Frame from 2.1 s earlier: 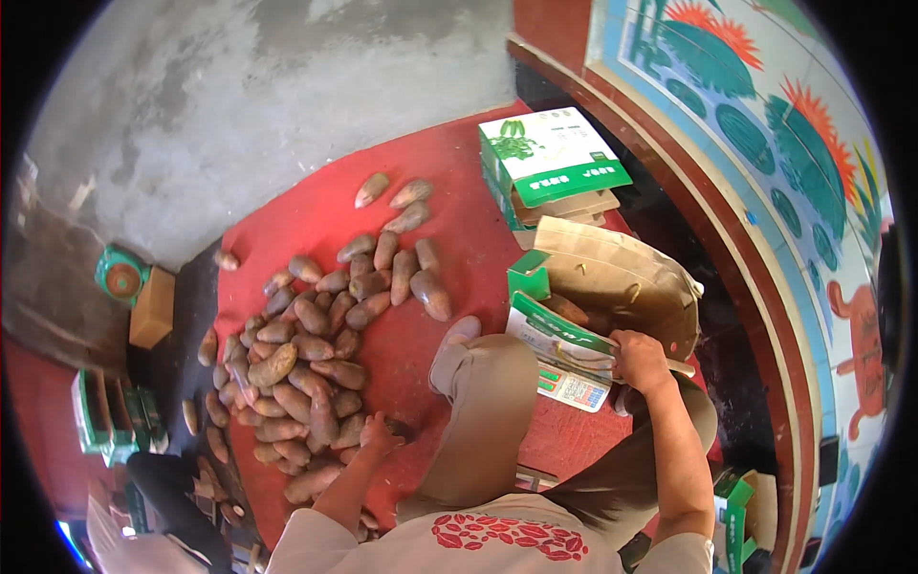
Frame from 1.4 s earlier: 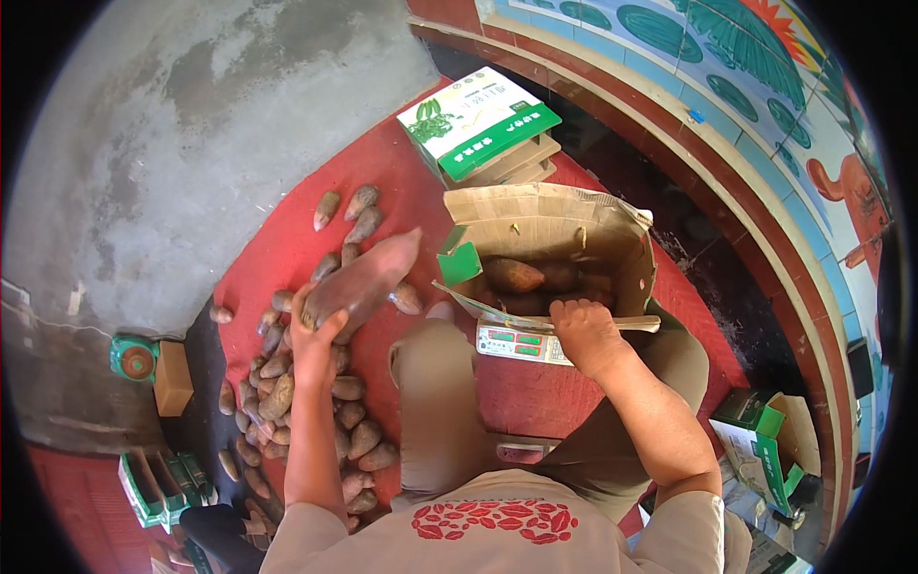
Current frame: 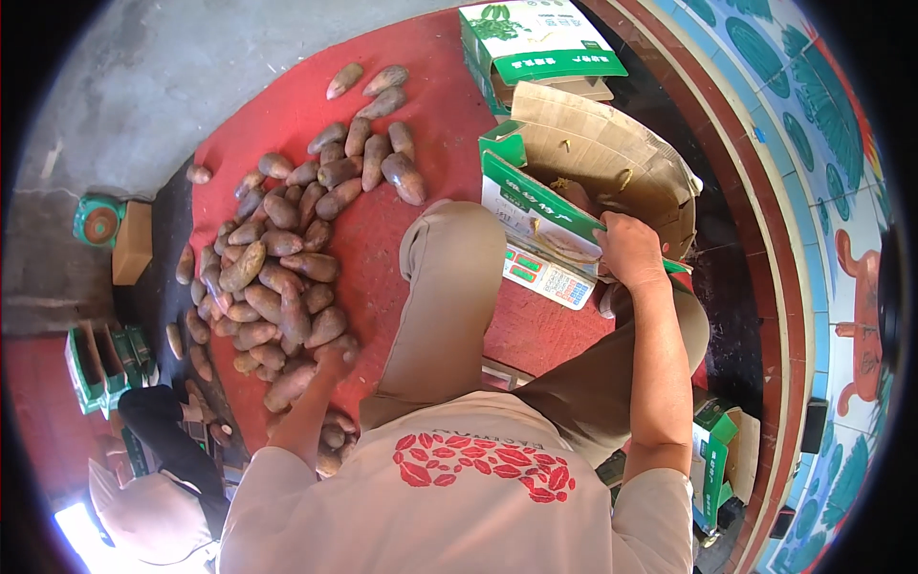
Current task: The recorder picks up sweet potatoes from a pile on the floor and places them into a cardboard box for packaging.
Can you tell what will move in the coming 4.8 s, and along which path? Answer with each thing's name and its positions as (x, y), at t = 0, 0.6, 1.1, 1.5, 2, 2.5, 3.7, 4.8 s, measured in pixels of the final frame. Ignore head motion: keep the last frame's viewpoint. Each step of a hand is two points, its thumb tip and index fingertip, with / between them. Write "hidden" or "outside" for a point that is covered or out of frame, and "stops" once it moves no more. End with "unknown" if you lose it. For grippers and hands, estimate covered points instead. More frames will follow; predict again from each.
green and white cardboard box with creased lid: (588, 194) (584, 193) (573, 191) (571, 196) (563, 195) (563, 187) (575, 185) (608, 193)
large brown sweet potato: hidden hidden hidden hidden hidden (340, 357) (377, 339) (361, 163)
dark brown sweet potato: (340, 350) (340, 350) (339, 348) (342, 349) (343, 351) (437, 384) hidden hidden
left hand: (350, 365)/(349, 350) (347, 370)/(330, 349) (348, 369)/(326, 354) (342, 359)/(319, 342) (366, 364)/(349, 344) (370, 360)/(374, 344) (388, 348)/(375, 318) (351, 188)/(323, 162)
right hand: (601, 233)/(610, 230) (601, 229)/(613, 226) (601, 209)/(608, 207) (593, 218)/(601, 215) (598, 217)/(605, 215) (597, 219)/(607, 215) (586, 221)/(599, 218) (634, 196)/(639, 200)

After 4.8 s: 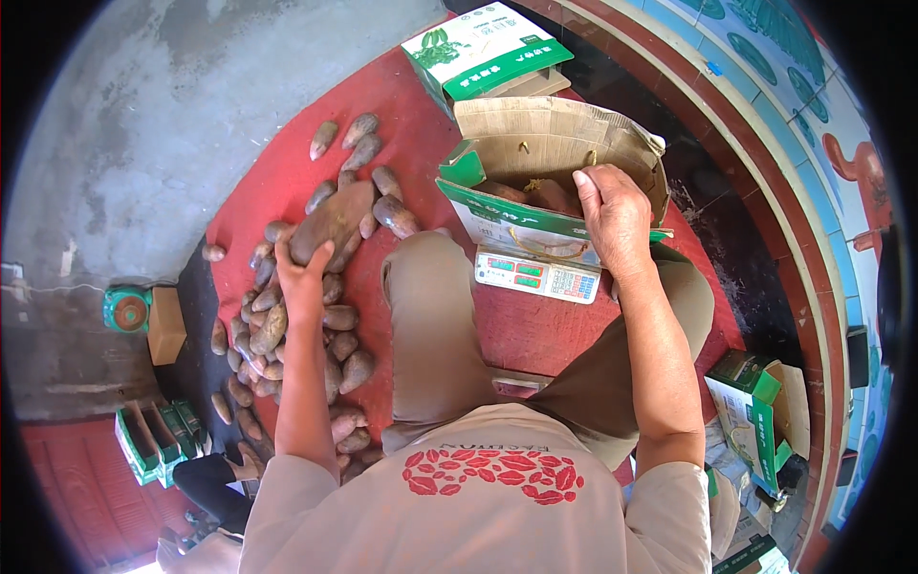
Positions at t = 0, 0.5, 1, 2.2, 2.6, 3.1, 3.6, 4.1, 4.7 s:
green and white cardboard box: hidden hidden hidden hidden hidden (707, 521) (707, 521) (684, 511) (683, 509)
large brown sweet potato: (331, 222) (481, 164) (517, 159) (487, 194) (487, 194) hidden hidden hidden hidden
left hand: (330, 245)/(302, 229) (478, 191)/(453, 141) (524, 178)/(520, 142) (459, 151)/(450, 138) (459, 147)/(451, 138) (511, 174)/(501, 164) (486, 181)/(480, 172) (461, 163)/(455, 156) (461, 162)/(451, 155)
right hand: (581, 178)/(589, 180) (620, 169)/(628, 180) (625, 166)/(630, 179) (597, 168)/(606, 176) (594, 176)/(605, 182) (671, 203)/(676, 208) (670, 258)/(681, 252) (650, 429)/(656, 423) (655, 454)/(668, 445)

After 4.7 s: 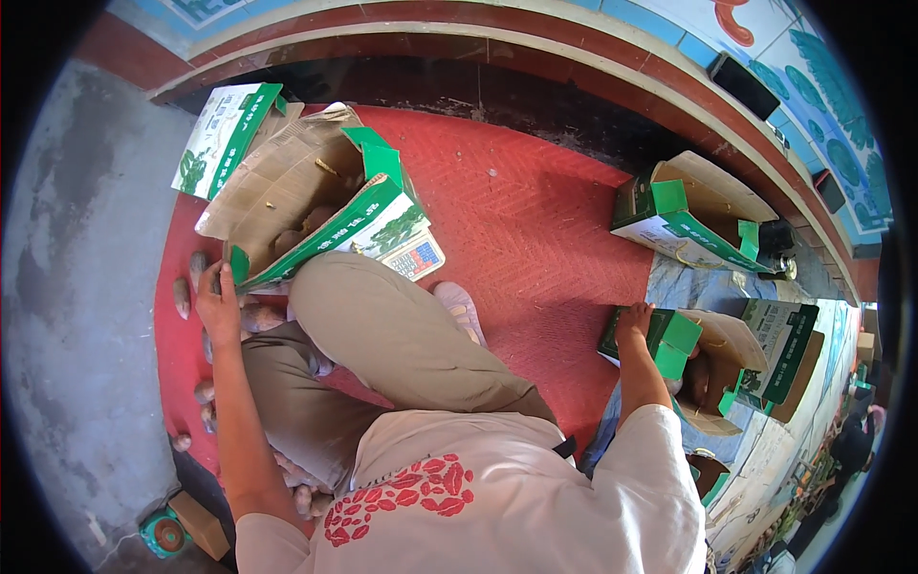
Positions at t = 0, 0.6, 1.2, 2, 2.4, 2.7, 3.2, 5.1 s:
green and white cardboard box with creased lid: (316, 204) (312, 206) (312, 209) (314, 210) (312, 204) (308, 208) (305, 207) (385, 221)
green and white cardboard box with smooth lid: (693, 217) (693, 217) (693, 217) (598, 207) (450, 105) (426, 109) (414, 97) (390, 106)
green and white cardboard box: (686, 362) (679, 405) (709, 394) stops
left hand: (227, 267)/(223, 265) (220, 272)/(218, 268) (226, 271)/(225, 267) (240, 271)/(235, 265) (237, 273)/(233, 268) (244, 278)/(239, 271) (249, 282)/(243, 276) (333, 297)/(324, 295)
right hand: (624, 332)/(631, 314) (614, 387)/(619, 379) (669, 280)/(683, 263) (603, 180)/(602, 179) (424, 117)/(417, 103) (487, 150)/(484, 121) (473, 126)/(469, 124) (407, 154)/(416, 145)

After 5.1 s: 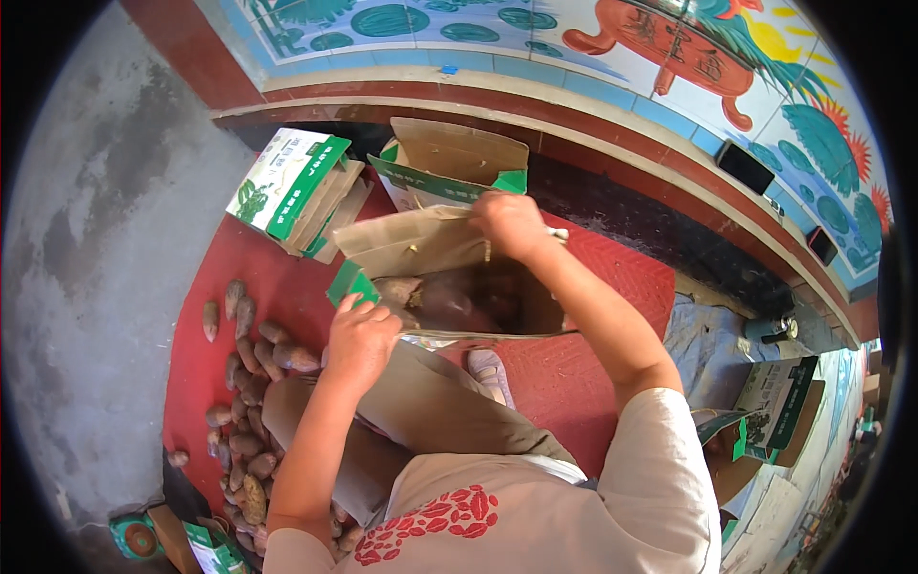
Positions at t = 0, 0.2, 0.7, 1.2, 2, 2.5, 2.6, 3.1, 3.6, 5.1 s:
green and white cardboard box with creased lid: (452, 280) (547, 298) (662, 370) (664, 367) (657, 361) (669, 395) (669, 392) (560, 418) stops
green and white cardboard box with smooth lid: (450, 169) (450, 169) (450, 169) (450, 169) (450, 169) (450, 169) (450, 169) (452, 183) (467, 187) (383, 248)
left hand: (403, 337)/(397, 333) (505, 354)/(501, 354) (579, 371)/(582, 357) (312, 272)/(311, 264) (310, 261)/(310, 257) (322, 264)/(316, 256) (319, 267)/(314, 258) (319, 262)/(313, 254) (320, 258)/(314, 253) (287, 261)/(276, 256)
right hand: (478, 225)/(485, 218) (587, 250)/(595, 246) (712, 332)/(712, 333) (560, 284)/(566, 287) (602, 349)/(607, 335) (636, 398)/(639, 388) (640, 397)/(644, 386) (495, 192)/(489, 164) (500, 203)/(506, 200) (442, 234)/(439, 233)

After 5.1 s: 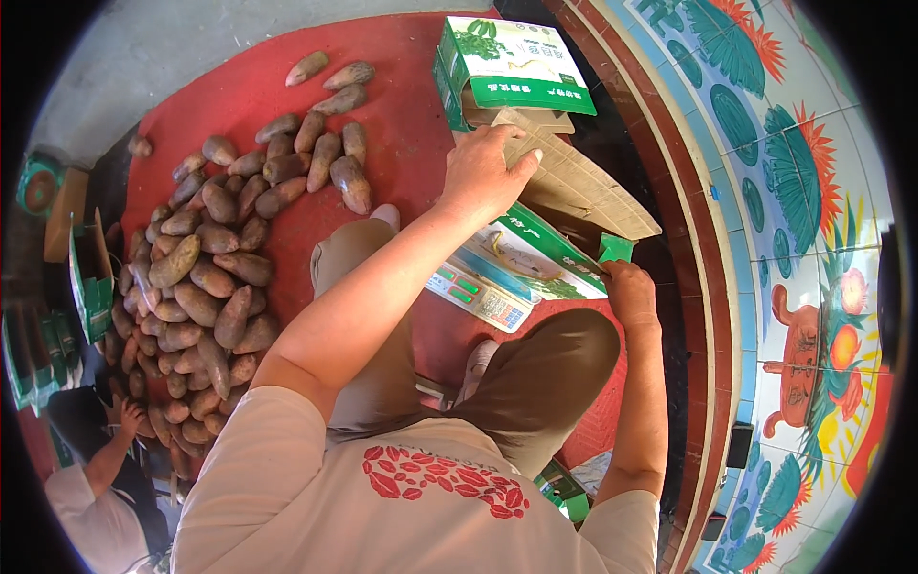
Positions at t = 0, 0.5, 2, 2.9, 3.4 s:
green and white cardboard box with smooth lid: (559, 222) (557, 214) (531, 216) (536, 224) (535, 229)
left hand: (535, 157)/(520, 134) (539, 159)/(522, 141) (516, 159)/(519, 137) (361, 317)/(358, 301) (369, 358)/(370, 328)
right hand: (608, 274)/(606, 269) (560, 254)/(562, 232) (549, 258)/(545, 245) (554, 270)/(558, 260) (559, 273)/(557, 255)

